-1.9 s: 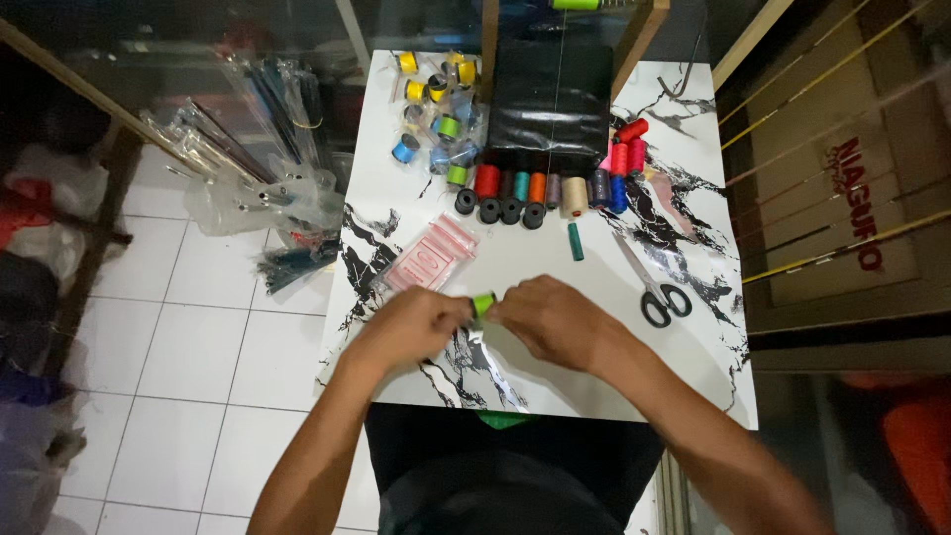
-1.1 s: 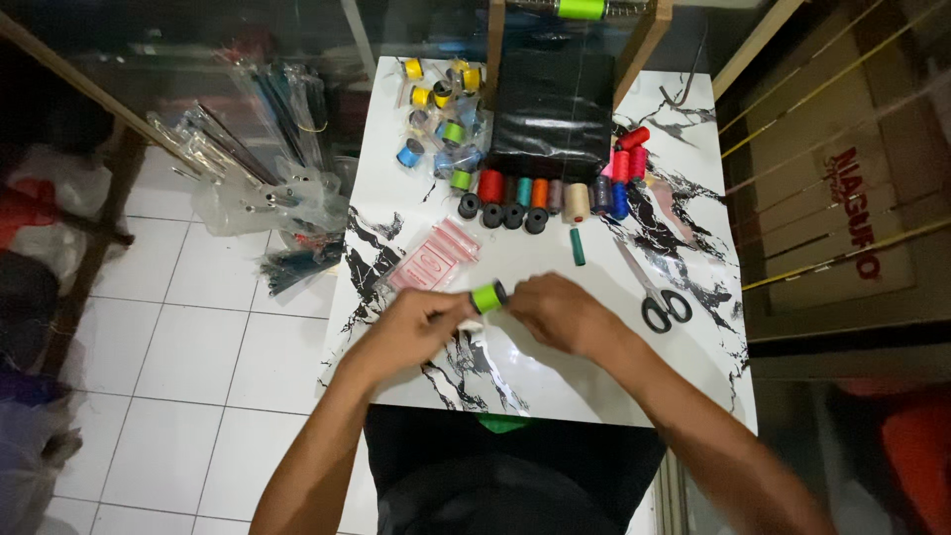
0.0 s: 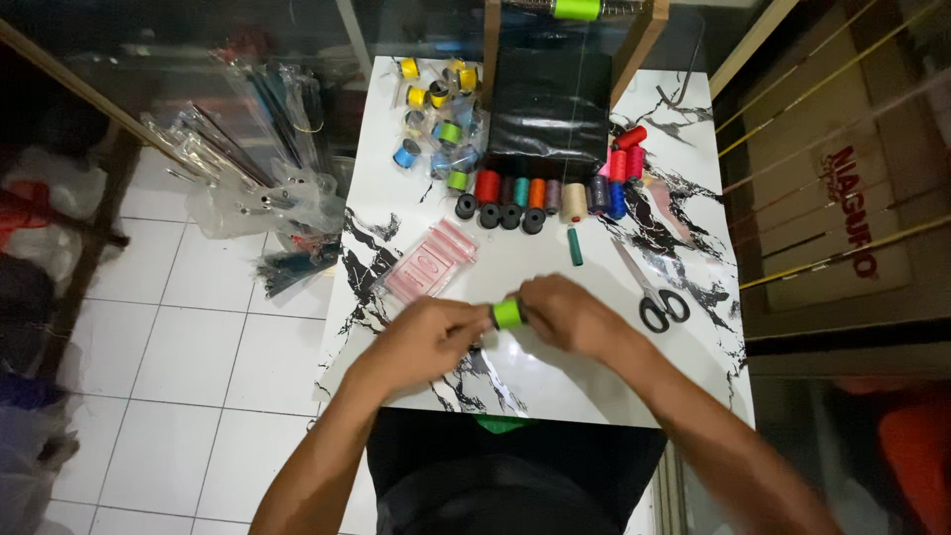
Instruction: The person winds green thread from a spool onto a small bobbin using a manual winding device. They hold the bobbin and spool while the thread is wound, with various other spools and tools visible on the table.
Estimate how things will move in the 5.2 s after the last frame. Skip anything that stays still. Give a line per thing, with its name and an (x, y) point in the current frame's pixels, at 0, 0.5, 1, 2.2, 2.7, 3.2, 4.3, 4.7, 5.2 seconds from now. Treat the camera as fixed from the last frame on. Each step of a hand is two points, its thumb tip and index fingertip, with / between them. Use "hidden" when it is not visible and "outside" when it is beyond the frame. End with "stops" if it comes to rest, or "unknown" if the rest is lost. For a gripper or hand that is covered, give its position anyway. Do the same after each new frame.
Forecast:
small black bobbin with green thread: (507, 314) (518, 337) (518, 341) (507, 336) (489, 285) (518, 349) (507, 336) (489, 296) (495, 291)
left hand: (478, 330)/(501, 314) (486, 343)/(507, 333) (484, 349)/(503, 342) (477, 341)/(493, 337) (470, 305)/(485, 292) (494, 353)/(514, 344) (476, 342)/(494, 333) (465, 314)/(481, 303) (471, 309)/(486, 295)
right hand: (524, 315)/(519, 312) (509, 289)/(505, 295) (518, 278)/(504, 282) (518, 288)/(514, 300) (518, 299)/(512, 317) (522, 291)/(518, 292) (526, 302)/(516, 305) (511, 333)/(512, 341) (515, 328)/(505, 326)

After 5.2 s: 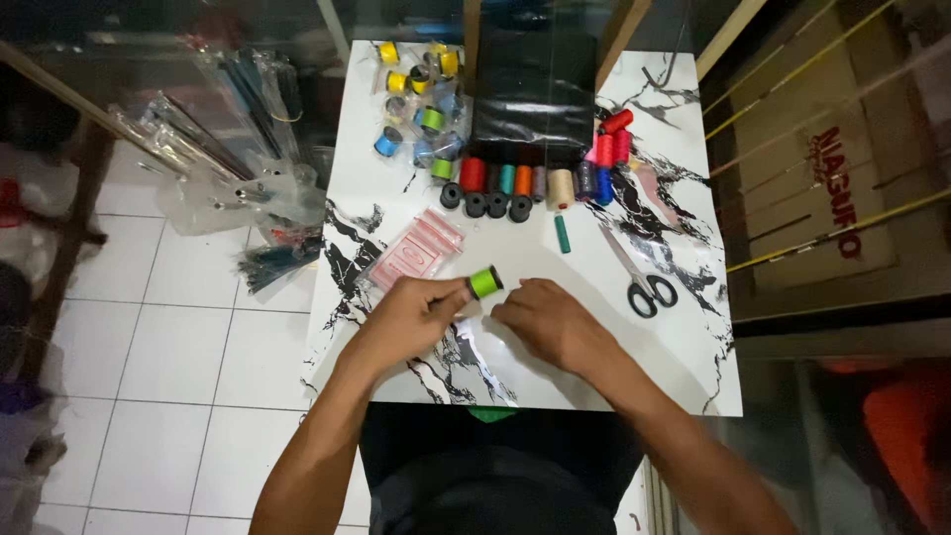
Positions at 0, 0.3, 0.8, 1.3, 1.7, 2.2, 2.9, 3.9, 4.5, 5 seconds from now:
small black bobbin with green thread: (484, 282) (508, 336) (486, 301) (474, 282) (497, 325) (505, 329) (498, 317) (516, 322) (497, 300) (503, 312)
left hand: (460, 301)/(476, 286) (479, 342)/(496, 338) (460, 316)/(471, 302) (447, 306)/(456, 293) (475, 335)/(493, 330) (476, 335)/(495, 331) (473, 330)/(491, 320) (490, 339)/(503, 332) (479, 311)/(485, 325) (482, 333)/(497, 313)
right hand: (506, 319)/(496, 318) (508, 301)/(508, 305) (500, 315)/(501, 319) (497, 329)/(488, 326) (508, 307)/(496, 303) (510, 296)/(511, 302) (506, 302)/(509, 308) (505, 291)/(498, 289) (511, 332)/(499, 324) (510, 304)/(497, 295)

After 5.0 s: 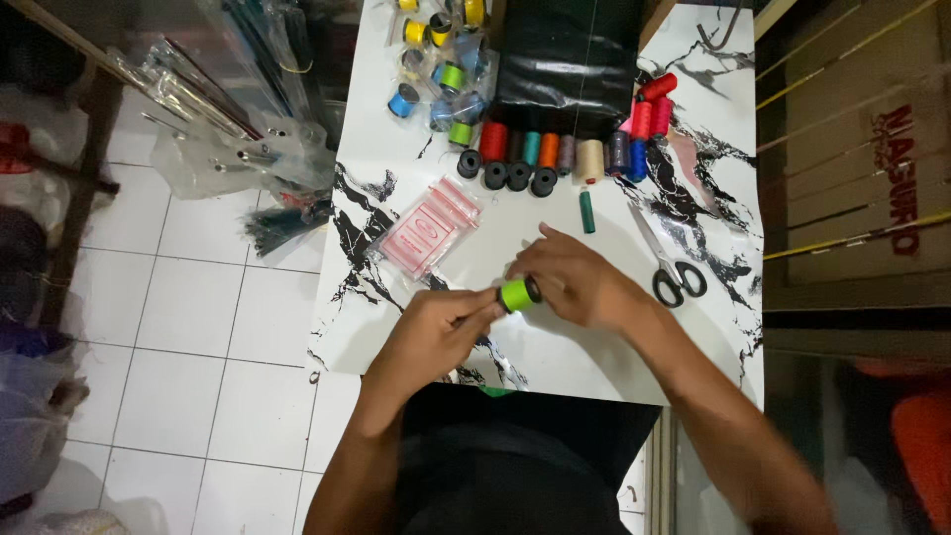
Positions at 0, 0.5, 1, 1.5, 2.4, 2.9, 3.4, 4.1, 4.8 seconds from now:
small black bobbin with green thread: (517, 294) (528, 305) (500, 268) (504, 270) (522, 300) (505, 276) (509, 280) (501, 268) (541, 313)
left hand: (493, 316)/(510, 295) (500, 316)/(518, 306) (474, 282)/(487, 269) (476, 283)/(492, 279) (484, 315)/(503, 310) (483, 293)/(497, 279) (482, 295)/(495, 284) (477, 288)/(491, 277) (512, 321)/(527, 315)
right hand: (525, 285)/(511, 275) (533, 259)/(531, 262) (536, 305)/(531, 316) (531, 284)/(536, 289) (531, 289)/(532, 297) (524, 291)/(533, 302) (526, 309)/(519, 306) (524, 302)/(529, 308) (550, 289)/(546, 292)

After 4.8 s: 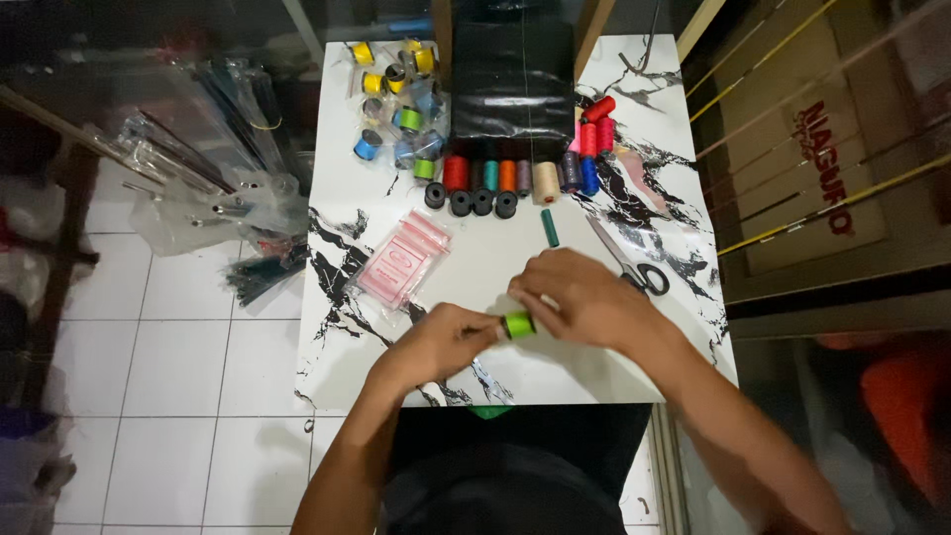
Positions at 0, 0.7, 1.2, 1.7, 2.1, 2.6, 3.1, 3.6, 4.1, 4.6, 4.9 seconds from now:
small black bobbin with green thread: (517, 324) (576, 336) (591, 307) (586, 288) (593, 306) (599, 342) (583, 319) (567, 285) (565, 280) (559, 301) (527, 316)
left hand: (490, 335)/(504, 328) (549, 340)/(561, 334) (569, 314)/(579, 312) (569, 297)/(580, 298) (572, 313)/(583, 313) (570, 341)/(585, 340) (558, 324)/(571, 327) (547, 295)/(557, 299) (542, 293)/(555, 295) (531, 313)/(549, 305) (504, 325)/(516, 325)
right hand: (518, 299)/(516, 302) (601, 293)/(599, 300) (620, 289)/(607, 284) (605, 314)/(595, 316) (614, 300)/(609, 301) (614, 298)/(603, 291) (602, 295)/(596, 308) (591, 320)/(585, 325) (586, 322)/(582, 332) (575, 311)/(576, 315) (539, 308)/(526, 314)

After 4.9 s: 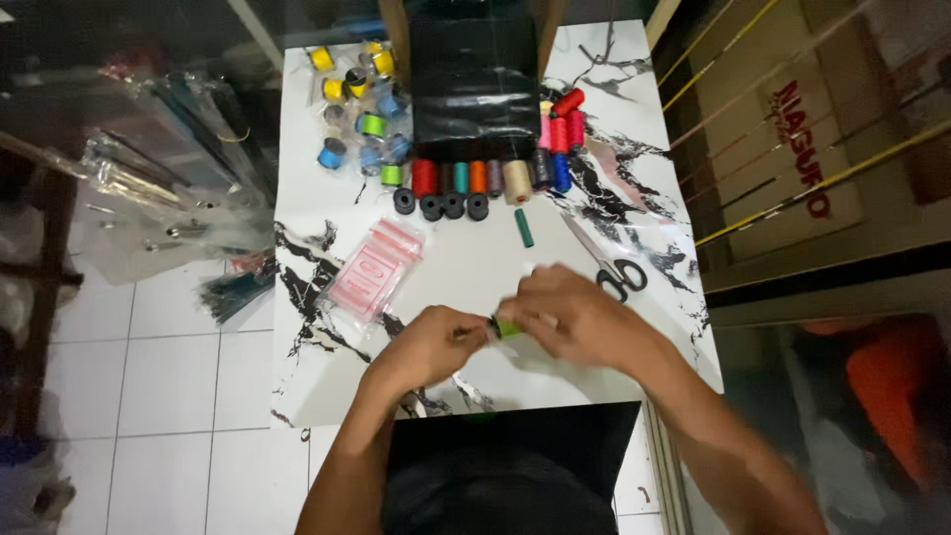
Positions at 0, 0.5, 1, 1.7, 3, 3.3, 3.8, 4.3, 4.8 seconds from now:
small black bobbin with green thread: (505, 324) (458, 318) (429, 281) (456, 327) (473, 330) (466, 329) (469, 324) (452, 310) (457, 314)
left hand: (481, 335)/(495, 333) (427, 335)/(451, 324) (403, 305)/(418, 292) (426, 338)/(444, 330) (448, 340)/(464, 334) (445, 340)/(465, 333) (444, 334)/(464, 324) (427, 325)/(444, 308) (430, 333)/(447, 314)
right hand: (511, 318)/(500, 325) (467, 361)/(474, 372) (462, 329)/(458, 336) (467, 322)/(465, 322) (476, 326)/(478, 328) (476, 339)/(467, 342) (481, 347)/(472, 352) (483, 353)/(473, 358) (476, 331)/(479, 337)

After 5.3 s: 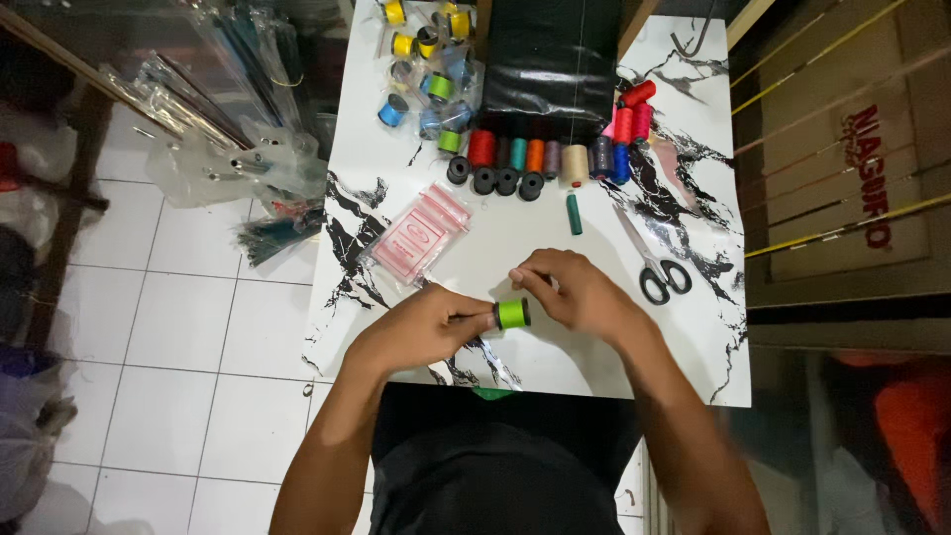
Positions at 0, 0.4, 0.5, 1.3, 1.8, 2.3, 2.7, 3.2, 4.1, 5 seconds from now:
small black bobbin with green thread: (511, 314) (491, 279) (511, 301) (488, 279) (494, 273) (483, 267) (505, 321) (490, 283) (499, 294) (510, 311)
left hand: (479, 320)/(500, 313) (466, 292)/(481, 284) (486, 308)/(500, 303) (463, 292)/(483, 285) (471, 287)/(491, 278) (462, 285)/(477, 279) (483, 325)/(500, 327) (467, 295)/(478, 286) (470, 305)/(490, 295) (479, 318)/(499, 312)
right hand: (519, 270)/(514, 287) (516, 304)/(516, 320) (519, 267)/(515, 279) (540, 298)/(539, 303) (495, 302)/(488, 300) (508, 306)/(496, 311) (505, 284)/(500, 303) (513, 306)/(506, 319) (512, 293)/(510, 307) (518, 271)/(512, 277)

